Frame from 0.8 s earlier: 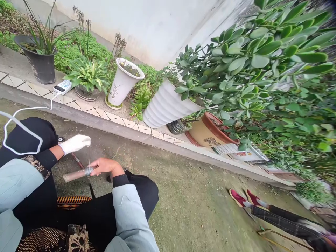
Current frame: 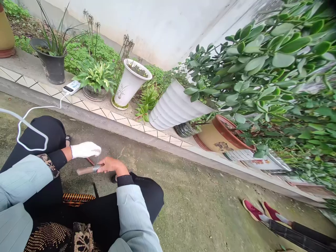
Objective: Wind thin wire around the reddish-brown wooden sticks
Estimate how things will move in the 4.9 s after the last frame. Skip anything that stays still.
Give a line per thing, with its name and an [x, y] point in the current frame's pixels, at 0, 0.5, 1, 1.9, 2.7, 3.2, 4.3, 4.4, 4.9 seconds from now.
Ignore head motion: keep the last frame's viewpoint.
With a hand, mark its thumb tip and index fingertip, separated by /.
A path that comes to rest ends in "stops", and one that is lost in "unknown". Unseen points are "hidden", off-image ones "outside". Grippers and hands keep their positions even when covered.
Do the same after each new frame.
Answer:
bent wooden stick with wire coil: [97, 168] [122, 143] [95, 166] [96, 171] [99, 170] [120, 143] [106, 158] [100, 167] [119, 143]
short reddish-brown stick: [90, 162] [90, 161] [83, 163] [86, 160] [83, 166] [85, 165] [86, 158] [85, 158] [84, 162]
thin metal wire: [98, 160] [110, 147] [98, 157] [98, 160] [105, 153] [109, 150] hidden hidden [110, 149]
left hand: [99, 153]/[95, 156] [102, 158]/[96, 160] [101, 149]/[97, 152] [101, 150]/[97, 152] [99, 160]/[94, 162] [103, 162]/[98, 165] [102, 153]/[97, 157] [101, 149]/[97, 153] [105, 158]/[100, 162]
right hand: [100, 170]/[99, 168] [120, 144]/[120, 145] [98, 170]/[98, 169] [98, 174]/[99, 172] [103, 171]/[103, 170] [117, 145]/[117, 146] [107, 162]/[108, 161] [103, 170]/[104, 169] [117, 144]/[117, 146]

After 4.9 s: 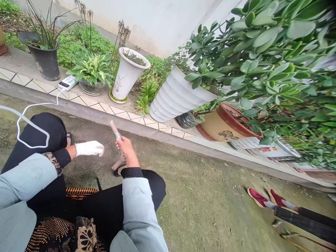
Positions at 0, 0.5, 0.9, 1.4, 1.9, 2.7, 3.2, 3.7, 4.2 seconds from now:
bent wooden stick with wire coil: [119, 137] [105, 157] [124, 137] [100, 165] [112, 143] [127, 135] [104, 162] [113, 139] [105, 159]
short reddish-brown stick: [83, 157] [83, 161] [87, 156] [83, 158] [86, 161] [90, 166] [95, 151] [106, 158] hidden
thin metal wire: [109, 143] [110, 143] [111, 143] [100, 153] [105, 150] [114, 146] [100, 148] [102, 149] [103, 150]
left hand: [105, 152]/[100, 156] [102, 148]/[99, 151] [102, 151]/[97, 155] [100, 143]/[98, 146] [103, 158]/[99, 162] [104, 159]/[96, 162] [100, 136]/[94, 143] [104, 159]/[97, 163] [102, 145]/[97, 150]
right hand: [116, 138]/[116, 141] [109, 162]/[104, 158] [121, 139]/[121, 140] [105, 167]/[102, 165] [112, 147]/[114, 147] [124, 136]/[124, 138] [108, 166]/[104, 163] [112, 142]/[113, 143] [110, 163]/[106, 160]

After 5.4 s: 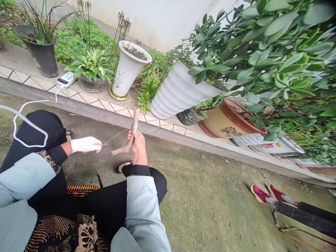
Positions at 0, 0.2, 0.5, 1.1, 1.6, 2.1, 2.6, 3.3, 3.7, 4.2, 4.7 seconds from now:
bent wooden stick with wire coil: [134, 129] [127, 133] [106, 156] [132, 131] [102, 160] [128, 132] [103, 160] [118, 139] [106, 152] [115, 138] [112, 144]
short reddish-brown stick: [86, 153] [92, 153] [94, 152] [86, 159] [87, 151] [84, 157] [87, 151] [85, 158] [84, 154] [86, 156] [85, 152]
thin metal wire: [117, 136] [113, 140] [114, 140] [114, 140] [100, 145] [111, 139] [99, 148] [100, 142] [100, 139] hidden hidden
left hand: [101, 148]/[98, 152] [101, 150]/[97, 155] [100, 141]/[95, 145] [101, 152]/[97, 156] [97, 134]/[94, 139] [99, 150]/[95, 154] [98, 135]/[95, 140] [100, 152]/[95, 156] [97, 132]/[96, 136] [100, 152]/[95, 156] [98, 136]/[96, 140]
right hand: [132, 130]/[130, 132] [124, 134]/[124, 135] [109, 158]/[109, 156] [129, 131]/[128, 134] [107, 164]/[103, 162] [126, 133]/[126, 135] [107, 165]/[103, 162] [118, 144]/[119, 143] [110, 156]/[104, 151] [114, 142]/[116, 142] [113, 150]/[108, 147]

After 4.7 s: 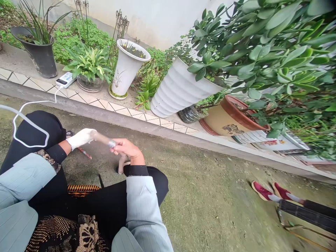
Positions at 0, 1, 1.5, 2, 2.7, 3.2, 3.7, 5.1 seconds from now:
bent wooden stick with wire coil: [112, 143] [108, 156] [123, 114] [114, 146] [124, 128] [119, 130] [118, 130] [109, 128]
short reddish-brown stick: [85, 153] [85, 150] [95, 148] [105, 146] [104, 144] [102, 143] [100, 142] [95, 138]
thin metal wire: hidden [101, 144] [110, 120] [110, 137] hidden hidden hidden hidden
left hand: [98, 136]/[96, 140] [97, 134]/[92, 138] [103, 128]/[99, 132] [107, 132]/[103, 134] [107, 137]/[104, 140] [106, 134]/[105, 133] [99, 141]/[102, 138] [106, 115]/[108, 120]
right hand: [112, 150]/[108, 147] [112, 162]/[108, 160] [120, 116]/[121, 118] [118, 147]/[117, 146] [124, 133]/[124, 134] [120, 136]/[114, 129] [118, 135]/[112, 128] [114, 130]/[109, 134]

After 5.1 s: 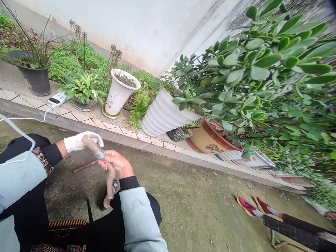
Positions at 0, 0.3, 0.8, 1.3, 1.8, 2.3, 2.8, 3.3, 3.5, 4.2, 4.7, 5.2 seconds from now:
bent wooden stick with wire coil: [101, 155] [86, 167] [111, 151] [109, 156] [132, 142] [103, 174] [130, 141] [107, 164] [113, 158] [104, 171] [131, 143] [102, 174]
short reddish-brown stick: [85, 167] [78, 174] [83, 164] [83, 171] [86, 169] [86, 166] [82, 170] [88, 172] [89, 169] [78, 174] [94, 166] [83, 165]
thin metal wire: hidden hidden hidden hidden [115, 145] [101, 163] [114, 144] [110, 150] [108, 153] [103, 161] [115, 151] [101, 159]
left hand: [98, 141]/[101, 144] [104, 151]/[104, 152] [98, 135]/[99, 137] [103, 159]/[100, 162] [105, 153]/[103, 157] [100, 157]/[96, 159] [105, 154]/[103, 159] [101, 159]/[97, 161] [101, 151]/[100, 154] [100, 157]/[96, 160] [102, 163]/[100, 166] [100, 149]/[97, 152]
right hand: [105, 159]/[101, 161] [94, 169]/[88, 173] [113, 155]/[109, 156] [111, 161]/[113, 160] [129, 144]/[127, 146] [109, 178]/[105, 175] [129, 142]/[128, 143] [111, 167]/[111, 166] [114, 165]/[109, 160] [108, 175]/[107, 174] [129, 142]/[128, 144] [108, 179]/[107, 178]

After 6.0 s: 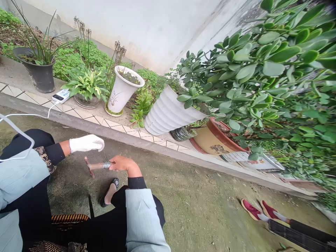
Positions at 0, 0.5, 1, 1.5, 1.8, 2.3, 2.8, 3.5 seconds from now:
bent wooden stick with wire coil: [106, 165] [127, 141] [104, 169] [139, 139] [120, 151] [135, 140] [106, 162] [128, 150]
short reddish-brown stick: [89, 167] [84, 164] [91, 167] [94, 160] [87, 162] [85, 158] [88, 161] [75, 154]
thin metal wire: [105, 155] [114, 142] [104, 159] [119, 147] [118, 146] [116, 145] [114, 150] [111, 158]
left hand: [103, 148]/[99, 151] [105, 151]/[101, 155] [103, 152]/[99, 155] [104, 157]/[101, 161] [102, 157]/[99, 160] [104, 153]/[101, 156] [100, 152]/[96, 155] [97, 170]/[92, 174]
right hand: [111, 168]/[112, 169] [126, 144]/[125, 145] [109, 173]/[109, 172] [136, 139]/[135, 143] [119, 156]/[120, 157] [131, 143]/[130, 144] [109, 168]/[108, 166] [125, 149]/[124, 151]

